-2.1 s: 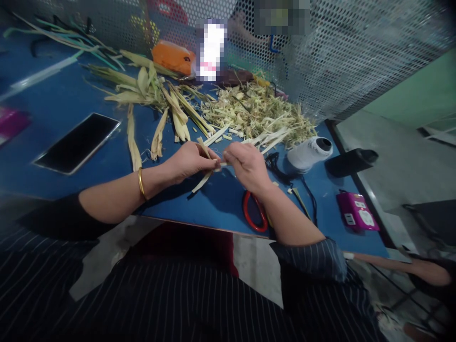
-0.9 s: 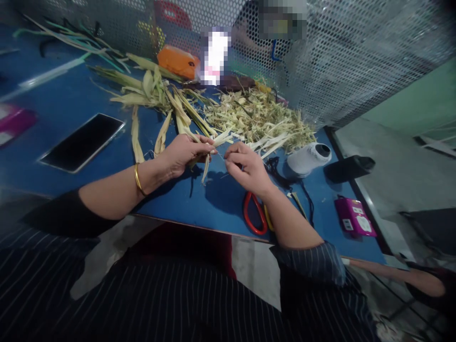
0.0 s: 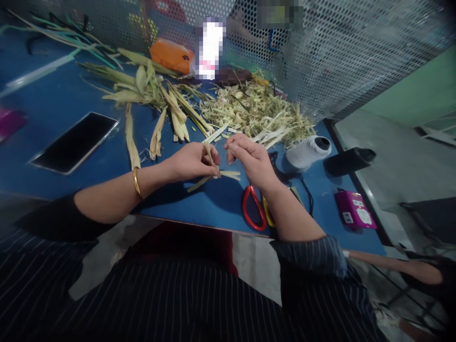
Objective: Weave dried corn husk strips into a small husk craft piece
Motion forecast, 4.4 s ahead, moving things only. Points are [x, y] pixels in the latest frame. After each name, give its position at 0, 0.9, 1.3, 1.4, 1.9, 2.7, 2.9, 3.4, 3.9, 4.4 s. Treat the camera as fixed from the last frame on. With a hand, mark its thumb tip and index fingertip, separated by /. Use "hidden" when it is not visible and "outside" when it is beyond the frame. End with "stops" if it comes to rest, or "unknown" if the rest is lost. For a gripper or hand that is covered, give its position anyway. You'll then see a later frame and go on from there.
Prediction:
woven corn husk craft piece: [214, 171] [207, 152] [208, 155] [211, 159] [217, 165] [210, 158] [214, 169] [213, 154] [212, 166] [214, 158]
left hand: [221, 176]/[217, 166] [215, 149]/[211, 146] [215, 158]/[214, 151] [216, 163]/[214, 155] [224, 169]/[225, 164] [217, 159]/[215, 154] [219, 174]/[216, 163] [219, 155]/[218, 155] [219, 169]/[217, 162] [222, 159]/[221, 158]
right hand: [230, 146]/[232, 164] [222, 161]/[222, 172] [221, 161]/[221, 173] [226, 155]/[225, 169] [224, 154]/[227, 166] [226, 157]/[222, 170] [231, 148]/[228, 163] [226, 164]/[227, 171] [225, 154]/[226, 165] [224, 160]/[227, 170]

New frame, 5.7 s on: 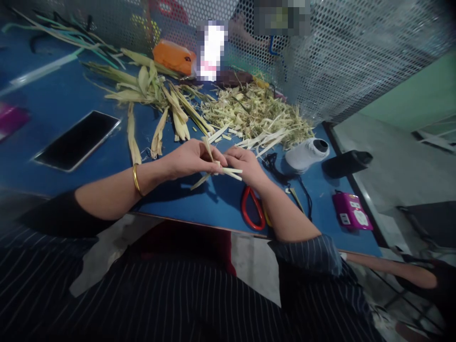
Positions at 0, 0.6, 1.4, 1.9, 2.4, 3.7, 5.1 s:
woven corn husk craft piece: [217, 167] [209, 152] [212, 151] [208, 157] [216, 172] [218, 168] [219, 151]
left hand: [223, 170]/[223, 166] [217, 153]/[214, 150] [219, 151]/[215, 150] [217, 155]/[215, 151] [222, 177]/[219, 167] [224, 173]/[224, 166] [224, 147]/[218, 149]
right hand: [223, 158]/[225, 169] [219, 161]/[219, 170] [222, 162]/[223, 173] [217, 166]/[214, 174] [227, 149]/[225, 161] [225, 157]/[230, 169] [229, 146]/[229, 148]

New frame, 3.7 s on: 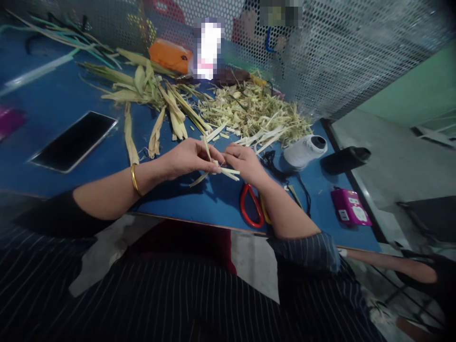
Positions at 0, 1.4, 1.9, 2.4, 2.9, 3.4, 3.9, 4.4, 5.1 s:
woven corn husk craft piece: [215, 166] [216, 150] [216, 149] [214, 150] [214, 149] [218, 155] [208, 142] [198, 139] [200, 137]
scissors with red and yellow handles: [252, 201] [252, 201] [252, 201] [252, 201] [252, 201] [252, 201] [252, 201] [246, 192] [254, 185]
left hand: [221, 171]/[222, 165] [221, 145]/[216, 147] [219, 147]/[215, 153] [216, 146]/[215, 153] [217, 148]/[216, 154] [223, 157]/[222, 154] [216, 143]/[212, 143] [206, 132]/[206, 135] [205, 131]/[207, 135]
right hand: [223, 156]/[227, 167] [226, 144]/[226, 146] [219, 152]/[217, 137] [227, 142]/[227, 154] [229, 139]/[228, 153] [220, 150]/[223, 163] [217, 157]/[220, 168] [236, 191]/[242, 183] [258, 198]/[260, 176]

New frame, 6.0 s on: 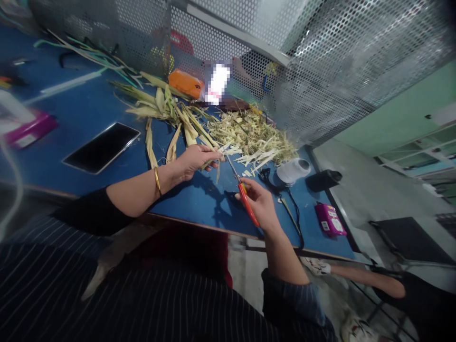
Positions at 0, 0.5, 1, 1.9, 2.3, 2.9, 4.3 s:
scissors with red and yellow handles: [242, 188] [240, 190] [282, 158] [248, 158] [250, 159] [254, 156] [253, 160]
left hand: [223, 156]/[222, 160] [224, 158]/[222, 162] [219, 152]/[219, 151] [219, 158]/[221, 159] [220, 157]/[223, 159] [220, 150]/[226, 153] [216, 145]/[213, 145]
right hand: [233, 196]/[238, 182] [232, 195]/[236, 185] [258, 162]/[267, 148] [228, 166]/[232, 155] [232, 160]/[234, 155] [240, 153]/[237, 152] [239, 160]/[240, 164]

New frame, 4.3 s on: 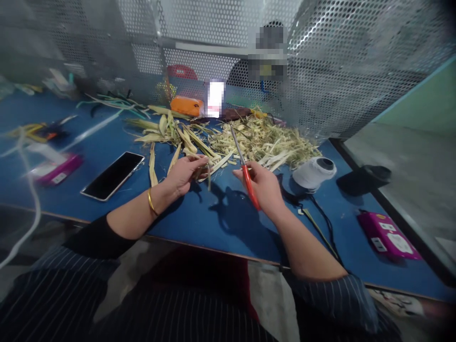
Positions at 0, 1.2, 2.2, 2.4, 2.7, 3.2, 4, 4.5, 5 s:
woven corn husk craft piece: [205, 166] [208, 171] [198, 153] [194, 150] [202, 155] [204, 154] [215, 169] [227, 178] [228, 179]
scissors with red and yellow handles: [245, 169] [240, 185] [236, 186] [238, 184] [238, 182] [240, 179] [239, 198] [242, 202] [242, 202]
left hand: [210, 158]/[208, 159] [215, 170]/[216, 172] [198, 151]/[198, 149] [195, 148]/[193, 146] [202, 153]/[200, 150] [202, 152]/[200, 151] [220, 165]/[215, 163] [225, 164]/[226, 174] [228, 173]/[224, 181]
right hand: [234, 171]/[240, 175] [232, 192]/[235, 188] [227, 201]/[229, 185] [227, 193]/[233, 183] [227, 187]/[235, 185] [230, 183]/[236, 181] [239, 182]/[243, 180] [226, 179]/[233, 180] [228, 176]/[235, 180]

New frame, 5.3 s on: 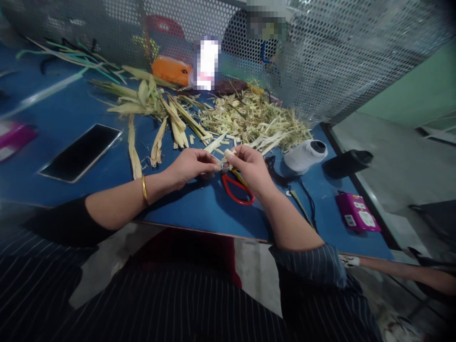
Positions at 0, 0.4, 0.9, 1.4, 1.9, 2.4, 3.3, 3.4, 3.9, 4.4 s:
woven corn husk craft piece: [225, 160] [225, 159] [218, 153] [215, 155] [214, 153] [211, 153] [211, 156] [212, 157] [210, 156] [216, 163]
left hand: [225, 169]/[218, 167] [224, 159]/[219, 166] [222, 158]/[217, 163] [222, 155]/[215, 158] [222, 149]/[214, 160] [220, 159]/[216, 155] [222, 162]/[211, 168] [222, 161]/[213, 164] [221, 157]/[214, 159] [225, 176]/[219, 178]
right hand: [225, 153]/[231, 159] [227, 150]/[233, 158] [225, 152]/[231, 153] [214, 167]/[219, 172] [219, 170]/[223, 171] [216, 164]/[220, 168] [224, 164]/[222, 170] [223, 164]/[222, 170] [210, 168]/[216, 176] [216, 162]/[220, 163]

